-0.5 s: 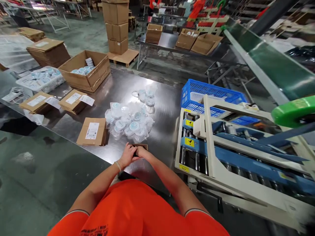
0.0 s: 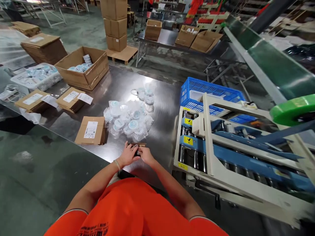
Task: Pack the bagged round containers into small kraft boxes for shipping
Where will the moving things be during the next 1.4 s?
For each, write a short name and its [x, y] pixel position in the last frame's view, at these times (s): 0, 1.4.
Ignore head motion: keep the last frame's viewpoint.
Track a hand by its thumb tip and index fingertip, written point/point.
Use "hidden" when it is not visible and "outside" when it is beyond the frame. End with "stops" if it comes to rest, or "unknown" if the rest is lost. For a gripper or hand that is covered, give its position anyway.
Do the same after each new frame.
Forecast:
left hand: [140, 157]/[140, 148] [137, 154]/[135, 142]
right hand: [137, 151]/[137, 153] [143, 155]/[146, 143]

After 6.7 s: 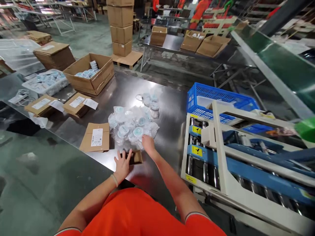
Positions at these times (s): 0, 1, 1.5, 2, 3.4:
small kraft box: [133, 157] [140, 159] [144, 158] [140, 158] [141, 156]
left hand: [126, 164]/[130, 150] [144, 165]/[139, 151] [142, 168]/[144, 161] [132, 159]/[133, 152] [144, 161]/[135, 146]

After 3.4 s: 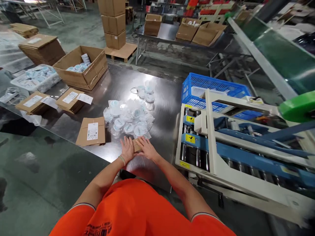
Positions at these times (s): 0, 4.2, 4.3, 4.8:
small kraft box: [92, 131] [130, 150] [132, 150] [129, 148]
left hand: [140, 151]/[132, 138] [129, 155]/[126, 157] [130, 152]/[128, 153] [127, 152]/[120, 143]
right hand: [138, 151]/[135, 140] [129, 148]/[127, 151] [129, 143]/[128, 141] [126, 153]/[130, 140]

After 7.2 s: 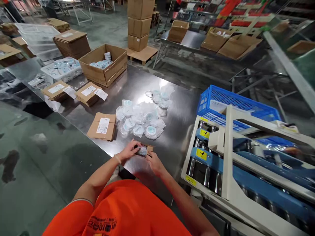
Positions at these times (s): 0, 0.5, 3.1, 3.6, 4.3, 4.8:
small kraft box: [102, 125] [102, 125] [141, 152] [138, 153] [130, 148] [128, 144]
left hand: [139, 150]/[141, 147] [141, 147]/[141, 144] [136, 151]/[134, 154] [145, 143]/[139, 148] [128, 144]/[129, 145] [128, 142]/[126, 138]
right hand: [147, 160]/[145, 159] [146, 150]/[147, 143] unknown

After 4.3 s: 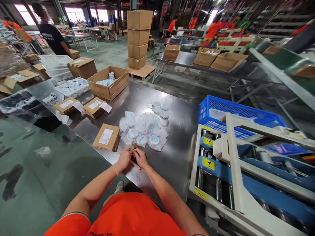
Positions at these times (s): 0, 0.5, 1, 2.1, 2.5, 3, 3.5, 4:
small kraft box: [134, 157] [131, 154] [133, 152] [151, 156] [150, 155] stops
bagged round container: [155, 140] [155, 140] [155, 140] [152, 152] [151, 157] [148, 158] [147, 156] hidden
left hand: [131, 154]/[132, 155] [132, 151]/[129, 148] [131, 158]/[128, 147] [150, 162]/[147, 151] [150, 164]/[149, 161] [145, 157]/[146, 157] [144, 156]/[145, 152] [145, 164]/[144, 151]
right hand: [133, 151]/[132, 155] [132, 161]/[134, 146] [136, 155]/[137, 153] unknown

